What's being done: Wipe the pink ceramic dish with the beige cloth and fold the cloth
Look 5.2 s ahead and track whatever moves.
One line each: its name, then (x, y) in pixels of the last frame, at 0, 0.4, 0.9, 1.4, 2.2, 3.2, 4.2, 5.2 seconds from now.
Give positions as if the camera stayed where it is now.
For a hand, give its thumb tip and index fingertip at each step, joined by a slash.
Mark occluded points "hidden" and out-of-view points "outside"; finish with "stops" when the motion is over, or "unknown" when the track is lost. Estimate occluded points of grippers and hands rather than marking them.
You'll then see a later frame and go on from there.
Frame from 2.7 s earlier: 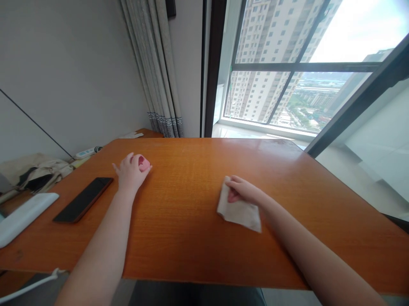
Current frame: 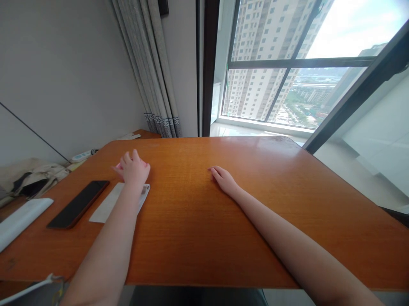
pink ceramic dish: (132, 168) (157, 157) (209, 168) (209, 170) (210, 170) (208, 165) (196, 165) (200, 165)
beige cloth: (120, 203) (120, 203) (120, 203) (120, 203) (144, 194) (211, 171) (207, 172) (208, 175)
left hand: (151, 162)/(141, 152) (166, 164)/(163, 162) (214, 179)/(213, 178) (209, 178)/(208, 165) (144, 191)/(139, 184) (199, 169)/(196, 161) (195, 167)/(189, 156) (196, 169)/(191, 161)
right hand: (212, 169)/(208, 173) (219, 163)/(214, 167) (217, 166)/(216, 159) (218, 167)/(216, 161) (229, 162)/(228, 155) (215, 178)/(211, 173) (207, 179)/(205, 179) (206, 181)/(203, 180)

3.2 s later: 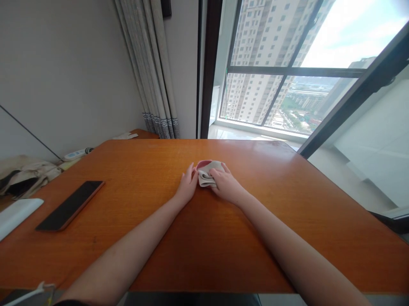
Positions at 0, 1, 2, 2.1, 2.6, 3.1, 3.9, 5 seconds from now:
pink ceramic dish: (206, 168) (195, 168) (198, 168) (197, 168) (198, 170) (199, 168) (201, 166) (201, 170)
left hand: (197, 172)/(195, 164) (193, 170)/(188, 159) (195, 172)/(190, 163) (194, 171)/(190, 163) (196, 173)/(187, 161) (197, 172)/(190, 162) (199, 173)/(187, 158) (199, 174)/(192, 161)
right hand: (213, 181)/(210, 176) (206, 182)/(203, 183) (204, 184)/(201, 183) (205, 183)/(202, 182) (204, 186)/(201, 185) (205, 183)/(203, 182) (206, 183)/(205, 184) (208, 184)/(206, 184)

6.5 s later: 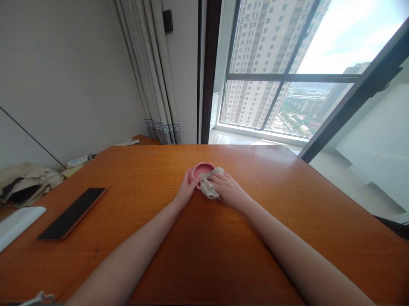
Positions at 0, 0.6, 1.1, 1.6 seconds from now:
left hand: (199, 175)/(198, 168) (197, 177)/(195, 168) (197, 178)/(195, 166) (191, 175)/(188, 168)
right hand: (210, 192)/(207, 187) (210, 191)/(206, 187) (208, 191)/(205, 189) (216, 183)/(211, 174)

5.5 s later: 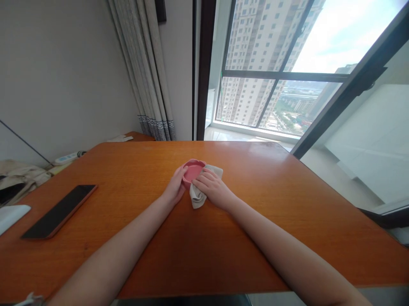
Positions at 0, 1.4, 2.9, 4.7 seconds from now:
pink ceramic dish: (194, 173) (194, 175) (200, 172) (200, 180)
beige cloth: (203, 187) (224, 166) (218, 175) (215, 166)
right hand: (199, 187)/(192, 185) (215, 169)/(212, 158) (212, 171)/(212, 162) (212, 172)/(209, 164)

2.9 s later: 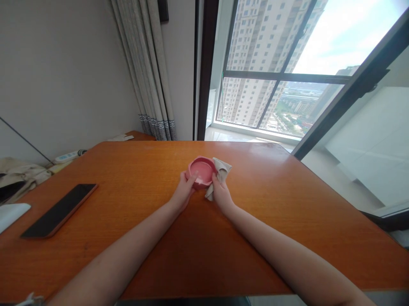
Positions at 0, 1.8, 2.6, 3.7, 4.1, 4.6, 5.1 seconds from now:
pink ceramic dish: (201, 173) (201, 181) (191, 173) (194, 175) (199, 183) (199, 181) (192, 171)
beige cloth: (219, 176) (215, 167) (208, 185) (212, 182) (215, 174) (214, 176) (207, 185)
left hand: (194, 170)/(193, 168) (194, 171)/(193, 167) (184, 170)/(186, 166) (188, 170)/(190, 167) (191, 174)/(193, 168) (189, 172)/(190, 168) (179, 166)/(183, 162)
right hand: (213, 171)/(213, 163) (213, 172)/(210, 164) (207, 173)/(199, 172) (210, 172)/(205, 170) (213, 171)/(208, 171) (212, 171)/(207, 171) (213, 170)/(214, 176)

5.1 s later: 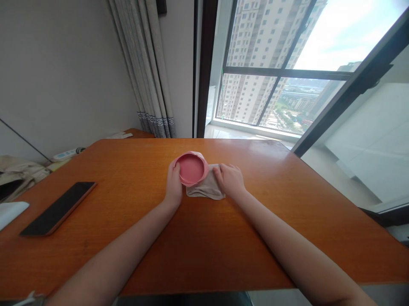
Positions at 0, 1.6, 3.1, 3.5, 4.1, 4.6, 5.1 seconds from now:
pink ceramic dish: (191, 168) (258, 165) stops
beige cloth: (207, 183) (205, 182) (193, 177) stops
left hand: (179, 164)/(182, 159) (205, 181)/(205, 183) (160, 188)/(164, 189) (158, 187)/(166, 190) (185, 201)/(189, 185) (187, 175)/(187, 167) (172, 178)/(168, 178)
right hand: (212, 167)/(214, 173) (277, 158)/(286, 151) (227, 183)/(223, 185) (226, 183)/(223, 185) (205, 190)/(206, 177) (210, 182)/(212, 179) (216, 180)/(224, 170)

